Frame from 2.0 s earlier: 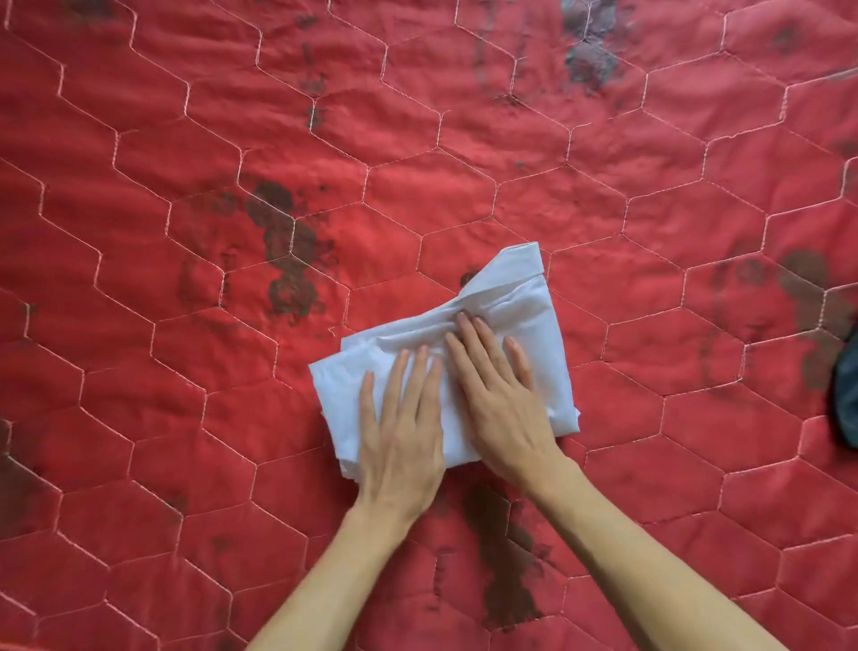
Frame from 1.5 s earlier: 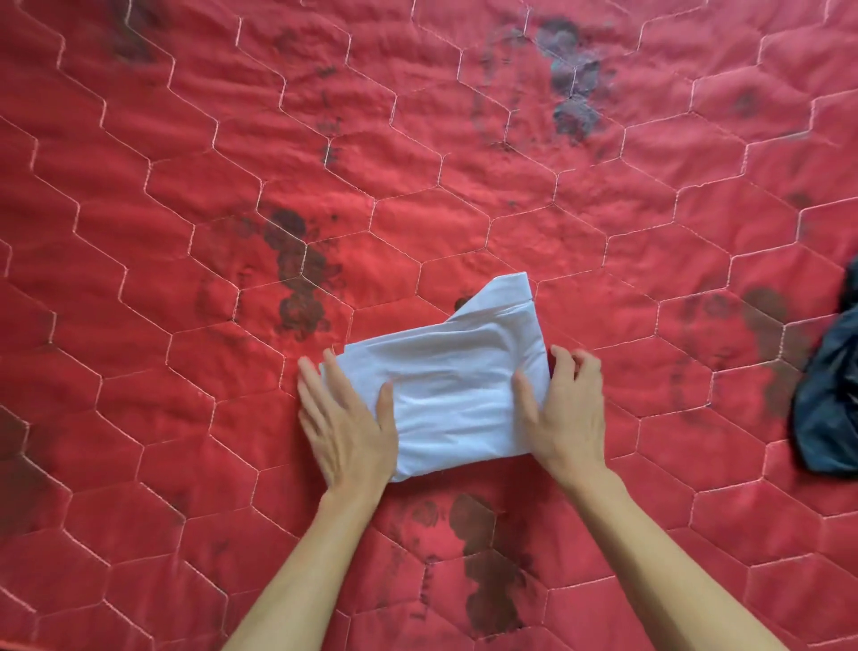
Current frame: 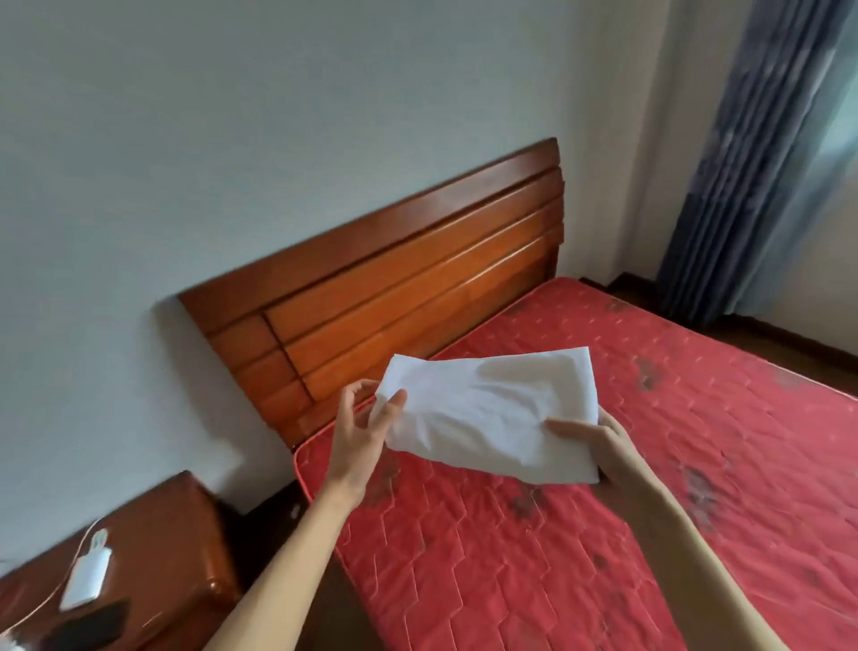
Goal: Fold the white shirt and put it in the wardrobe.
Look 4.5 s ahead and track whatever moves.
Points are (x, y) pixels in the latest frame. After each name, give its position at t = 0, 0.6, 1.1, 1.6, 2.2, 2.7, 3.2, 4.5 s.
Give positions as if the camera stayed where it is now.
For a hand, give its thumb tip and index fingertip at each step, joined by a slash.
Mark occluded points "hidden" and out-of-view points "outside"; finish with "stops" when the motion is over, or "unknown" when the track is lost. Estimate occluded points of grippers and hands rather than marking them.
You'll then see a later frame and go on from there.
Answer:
white shirt: (493, 413) (77, 472) outside outside outside hidden hidden hidden
left hand: (408, 394)/(389, 384) outside outside outside outside unknown
right hand: (547, 428)/(544, 402) (163, 432)/(160, 390) outside outside outside outside unknown

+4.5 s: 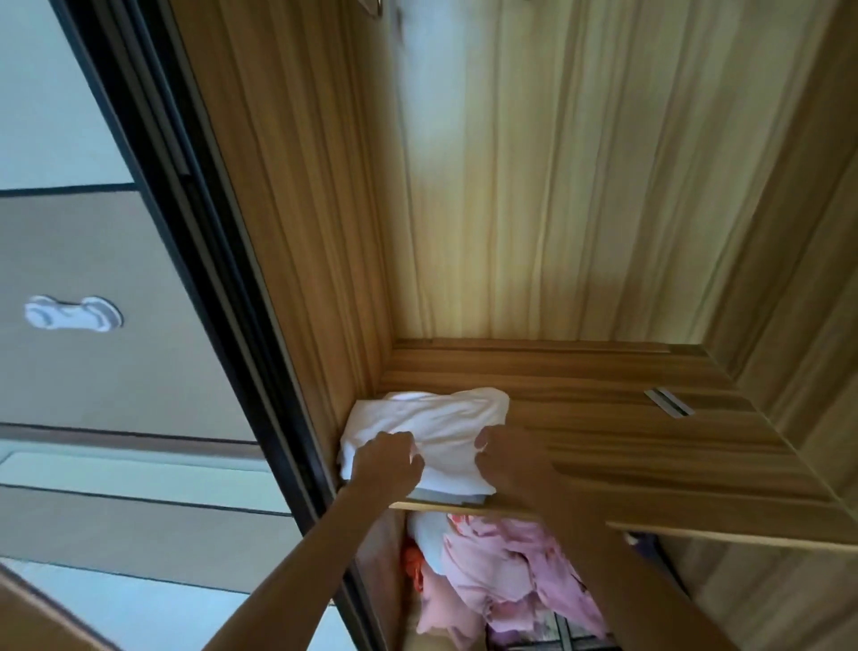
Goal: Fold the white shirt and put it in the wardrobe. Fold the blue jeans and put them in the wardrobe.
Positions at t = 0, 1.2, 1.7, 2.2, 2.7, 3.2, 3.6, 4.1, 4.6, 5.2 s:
white shirt: (432, 436) (266, 636) hidden hidden hidden hidden hidden hidden hidden hidden
left hand: (418, 451)/(412, 450) outside unknown
right hand: (480, 447)/(478, 438) outside unknown

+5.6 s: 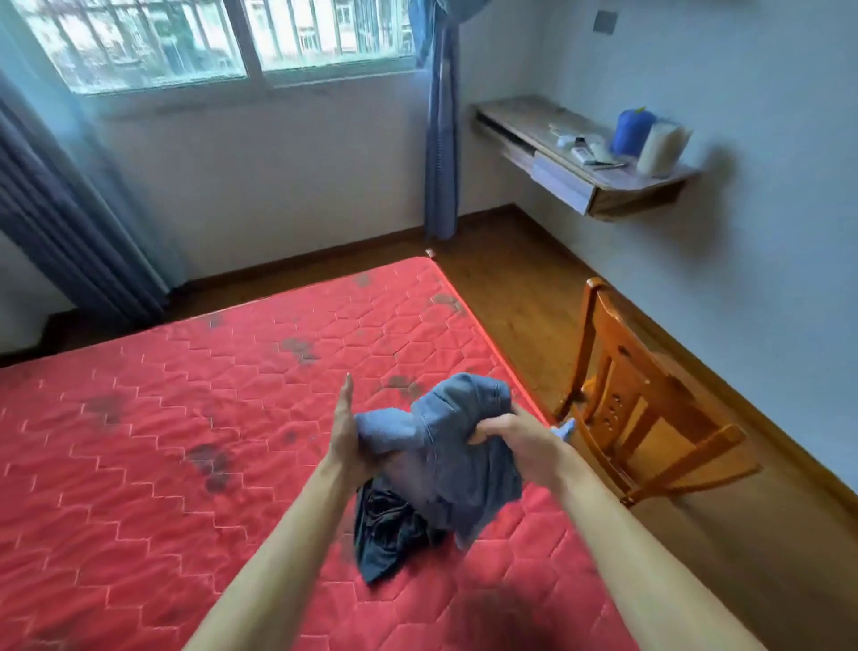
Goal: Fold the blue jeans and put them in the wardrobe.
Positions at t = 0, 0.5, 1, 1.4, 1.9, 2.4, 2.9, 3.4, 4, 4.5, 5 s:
blue jeans: (449, 450) (451, 475) (442, 434) (426, 416) (408, 401) (439, 386) (384, 392) (378, 375) (353, 303) (301, 305) (244, 342)
left hand: (366, 379)/(415, 422) (417, 356)/(401, 372) (420, 355)/(429, 356) (479, 391)/(489, 345) (340, 334)/(407, 385) (389, 332)/(392, 319) (427, 365)/(419, 299) (244, 332)/(272, 350) (63, 175)/(55, 153) outside outside
right hand: (470, 443)/(449, 419) (479, 394)/(460, 404) (438, 361)/(415, 381) (479, 299)/(453, 340) (456, 348)/(440, 346) (484, 269)/(448, 296) (347, 295)/(361, 278) (426, 190)/(408, 193) (472, 76)/(480, 95) (416, 78)/(442, 74) (312, 134)/(332, 132)

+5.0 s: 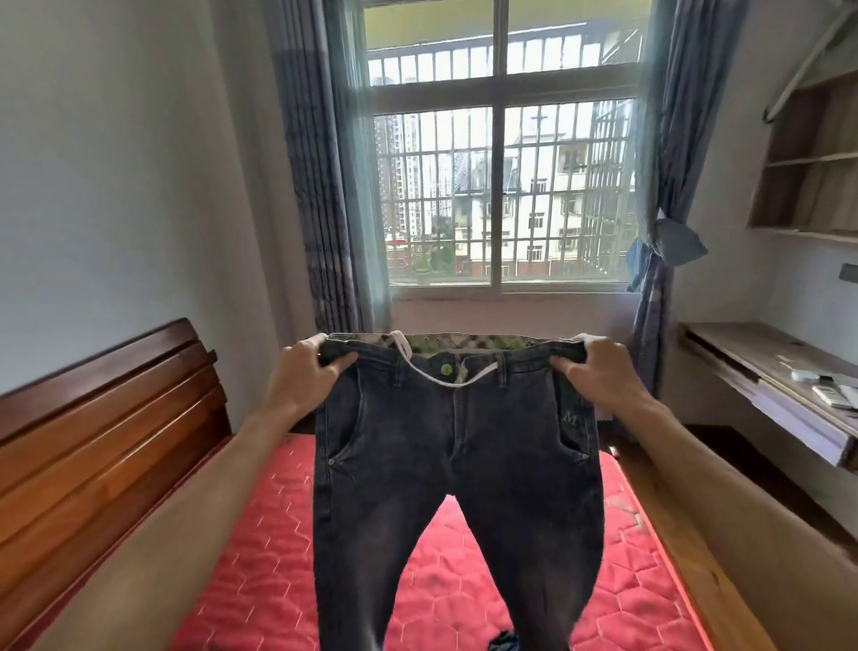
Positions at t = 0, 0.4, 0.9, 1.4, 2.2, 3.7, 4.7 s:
blue jeans: (456, 470) (355, 488) (243, 477) (238, 471) (268, 447) outside outside
left hand: (353, 357)/(343, 357) (268, 382)/(265, 392) (247, 334)/(249, 335) (207, 320)/(210, 323) (260, 365)/(246, 356) outside outside
right hand: (552, 360)/(563, 361) (419, 370)/(431, 373) (249, 326)/(256, 331) (284, 341)/(279, 330) (328, 337)/(327, 336) outside outside

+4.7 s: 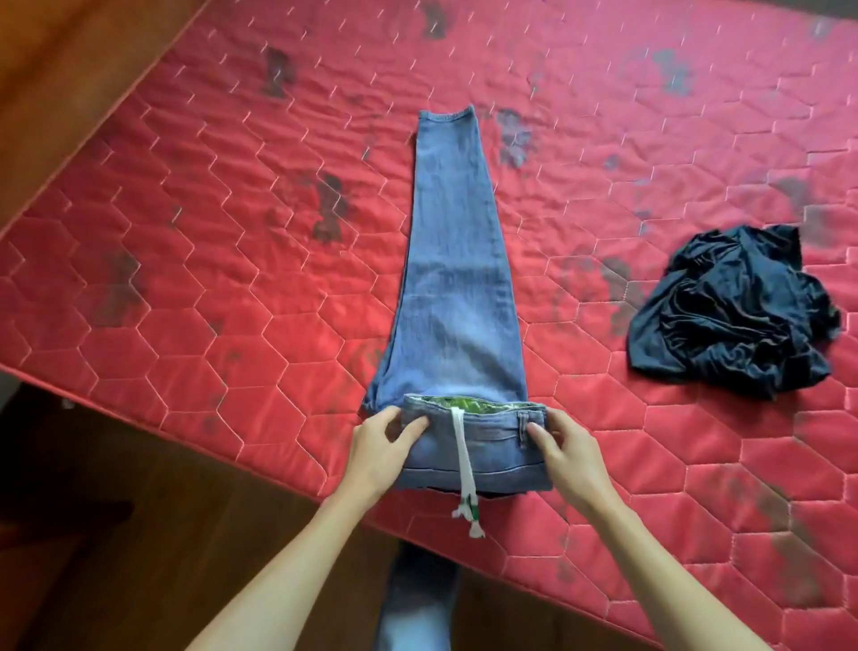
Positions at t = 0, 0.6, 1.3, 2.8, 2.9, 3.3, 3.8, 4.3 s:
blue jeans: (456, 342) (453, 308) (455, 320) (459, 358) (456, 349) (451, 344) (455, 345) (457, 392)
left hand: (425, 417)/(409, 436) (416, 354)/(406, 369) (453, 416)/(447, 380) (416, 370)/(408, 377) (416, 361)/(401, 363) (436, 376)/(444, 342) (408, 356)/(377, 342) (417, 423)/(389, 439)
right hand: (532, 429)/(526, 413) (501, 361)/(507, 355) (463, 403)/(473, 371) (510, 400)/(520, 365) (503, 394)/(509, 361) (466, 377)/(466, 349) (511, 373)/(534, 369) (508, 443)/(535, 439)

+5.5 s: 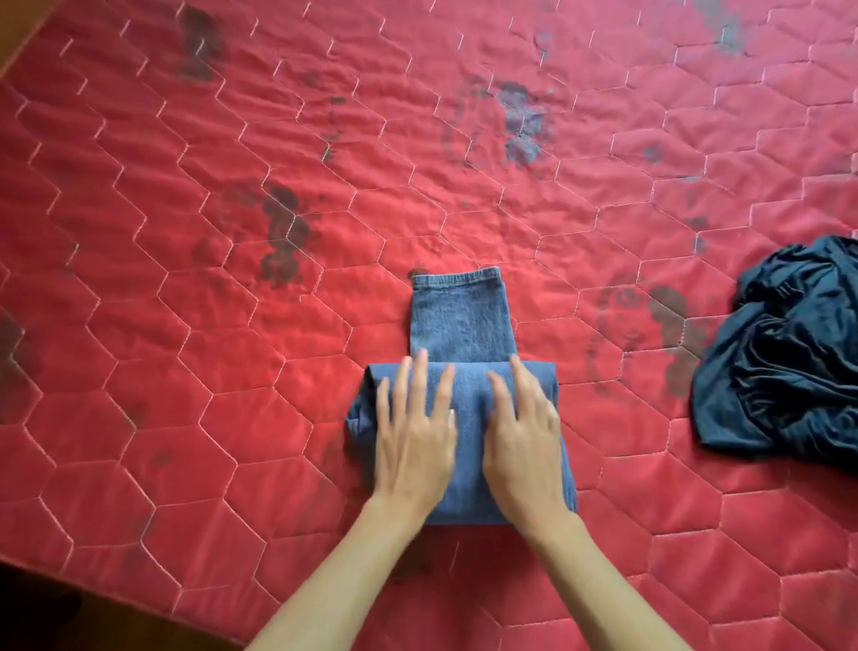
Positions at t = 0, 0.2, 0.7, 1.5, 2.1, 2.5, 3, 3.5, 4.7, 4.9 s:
blue jeans: (465, 416) (464, 420) (468, 437) (497, 557) (474, 427) (480, 425) (490, 430) outside hidden hidden
left hand: (448, 413)/(440, 368) (456, 430)/(439, 382) (422, 482)/(376, 453) (389, 532)/(360, 524) (470, 414)/(463, 369) (446, 399)/(386, 366) (474, 388)/(452, 399) outside unknown
right hand: (499, 418)/(502, 373) (477, 434)/(492, 390) (527, 483)/(562, 454) (616, 536)/(603, 528) (487, 429)/(490, 388) (510, 418)/(555, 375) (523, 403)/(533, 401) unknown

